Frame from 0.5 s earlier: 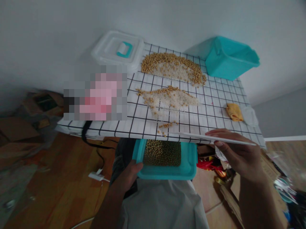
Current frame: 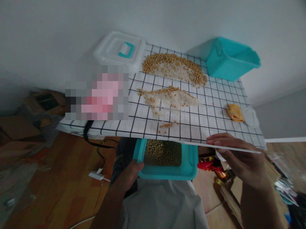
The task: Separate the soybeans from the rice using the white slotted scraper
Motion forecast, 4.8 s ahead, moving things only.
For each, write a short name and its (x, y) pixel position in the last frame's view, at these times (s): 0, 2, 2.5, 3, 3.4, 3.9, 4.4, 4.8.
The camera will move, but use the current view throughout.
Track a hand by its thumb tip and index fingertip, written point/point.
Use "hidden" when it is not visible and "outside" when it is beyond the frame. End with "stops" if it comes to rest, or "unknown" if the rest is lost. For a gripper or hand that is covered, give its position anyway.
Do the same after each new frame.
right hand: (220, 149)/(215, 145) (210, 142)/(206, 138) (217, 142)/(213, 138) (214, 141)/(210, 137) (217, 143)/(213, 138) (217, 123)/(215, 117) (219, 126)/(217, 121) (220, 130)/(218, 126)

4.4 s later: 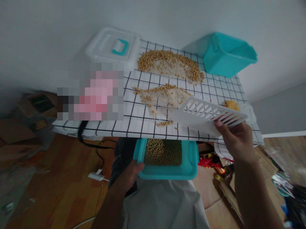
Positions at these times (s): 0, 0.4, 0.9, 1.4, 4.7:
right hand: (216, 123)/(215, 118) (217, 127)/(216, 123) (223, 133)/(222, 129) (221, 140)/(221, 134) (213, 136)/(209, 133)

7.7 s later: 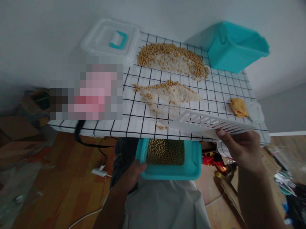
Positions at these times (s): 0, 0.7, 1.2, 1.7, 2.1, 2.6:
right hand: (216, 132)/(215, 130) (213, 132)/(212, 129) (216, 137)/(215, 134) (213, 134)/(211, 131) (213, 138)/(211, 133) (218, 141)/(217, 136)

